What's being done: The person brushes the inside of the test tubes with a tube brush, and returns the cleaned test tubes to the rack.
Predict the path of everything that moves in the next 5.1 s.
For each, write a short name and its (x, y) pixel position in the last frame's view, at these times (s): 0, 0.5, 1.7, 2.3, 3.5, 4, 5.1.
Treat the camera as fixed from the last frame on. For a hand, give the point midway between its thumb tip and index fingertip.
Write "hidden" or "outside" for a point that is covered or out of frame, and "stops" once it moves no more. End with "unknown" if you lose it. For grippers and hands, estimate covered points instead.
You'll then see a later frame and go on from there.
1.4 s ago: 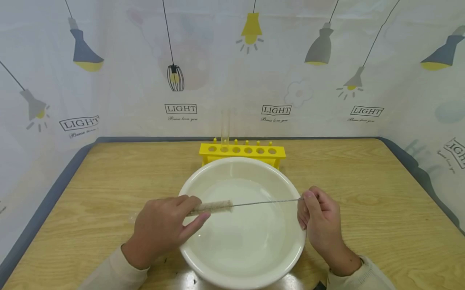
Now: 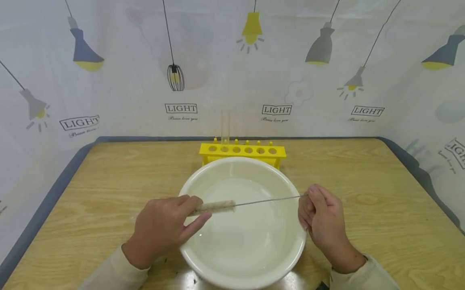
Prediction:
wire-handled tube brush: (248, 202) (251, 202) (261, 196) (273, 191) (272, 189) (268, 191) (257, 191)
right hand: (307, 193) (311, 194) (321, 186) (329, 182) (325, 180) (321, 181) (312, 187)

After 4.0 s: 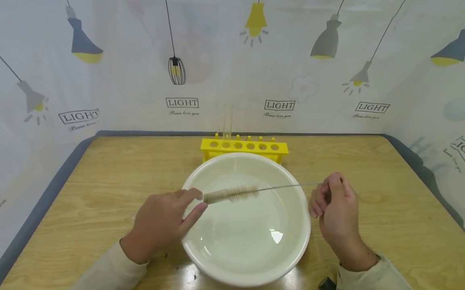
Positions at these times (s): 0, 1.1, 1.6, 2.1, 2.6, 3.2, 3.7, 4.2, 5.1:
wire-handled tube brush: (270, 188) (259, 188) (259, 190) (261, 192) (264, 192) (266, 192) (268, 190) stops
right hand: (325, 179) (315, 185) (314, 186) (320, 187) (322, 186) (322, 184) stops

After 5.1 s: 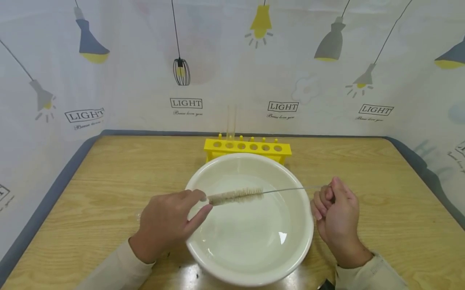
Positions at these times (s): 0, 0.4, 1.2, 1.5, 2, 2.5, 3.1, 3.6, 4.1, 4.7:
wire-handled tube brush: (274, 191) (273, 191) (273, 193) (274, 192) (276, 191) (280, 189) (285, 187) (286, 188) (296, 174) (290, 179)
clear glass test tube: (187, 205) (187, 206) (186, 205) (187, 205) (187, 205) (187, 205) (186, 206) (186, 205) (180, 188) (197, 139)
left hand: (209, 200) (208, 200) (208, 200) (208, 200) (208, 200) (207, 200) (207, 200) (205, 202) (191, 183) (205, 134)
right hand: (329, 185) (328, 186) (318, 189) (321, 186) (328, 184) (333, 182) (338, 181) (341, 180) (347, 177) (343, 179)

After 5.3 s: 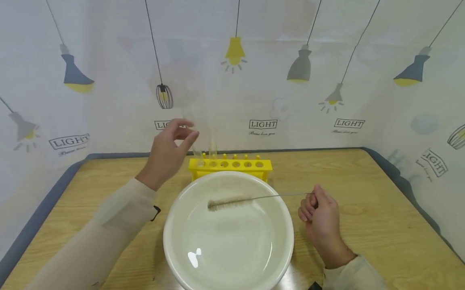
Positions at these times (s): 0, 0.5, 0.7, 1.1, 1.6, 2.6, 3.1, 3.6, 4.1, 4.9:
wire-handled tube brush: (264, 197) (265, 205) (264, 205) (264, 206) (264, 207) (264, 206) (257, 210) (251, 212) (255, 211) (267, 196)
clear glass test tube: (195, 137) (198, 141) (200, 147) (201, 153) stops
clear glass test tube: (213, 151) (213, 151) (213, 151) (213, 151) (213, 151) (212, 135) (188, 123) (172, 190) (174, 221) (172, 221)
left hand: (199, 131) (205, 140) (207, 146) (207, 156) (211, 158) (217, 131) (203, 117) (193, 177) (203, 212) (197, 215)
right hand: (313, 190) (310, 190) (309, 191) (308, 192) (307, 191) (308, 191) (299, 195) (289, 198) (294, 193) (312, 185)

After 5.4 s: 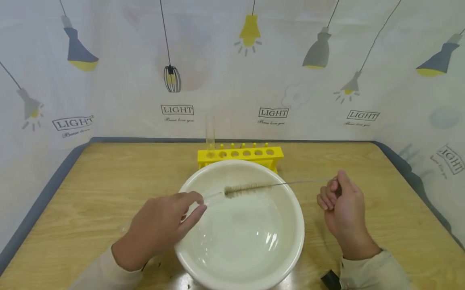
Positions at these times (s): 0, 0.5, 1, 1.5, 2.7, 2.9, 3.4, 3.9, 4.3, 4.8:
wire-handled tube brush: (282, 184) (281, 184) (281, 186) (281, 185) (283, 185) (283, 185) (281, 186) (278, 187) (275, 189) (271, 191)
right hand: (333, 176) (331, 178) (331, 178) (330, 178) (333, 177) (334, 177) (331, 178) (327, 180) (323, 181) (318, 182)

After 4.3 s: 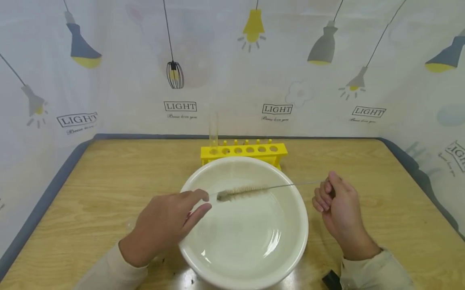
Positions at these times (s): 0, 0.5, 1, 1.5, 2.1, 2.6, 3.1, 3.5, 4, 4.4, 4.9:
wire-handled tube brush: (278, 186) (274, 188) (270, 189) (267, 191) (265, 191) (265, 190) (265, 190) (266, 191) (269, 192) stops
right hand: (327, 178) (322, 180) (320, 181) (315, 183) (314, 184) (312, 184) (311, 185) (312, 184) (317, 183) (317, 182) (315, 179)

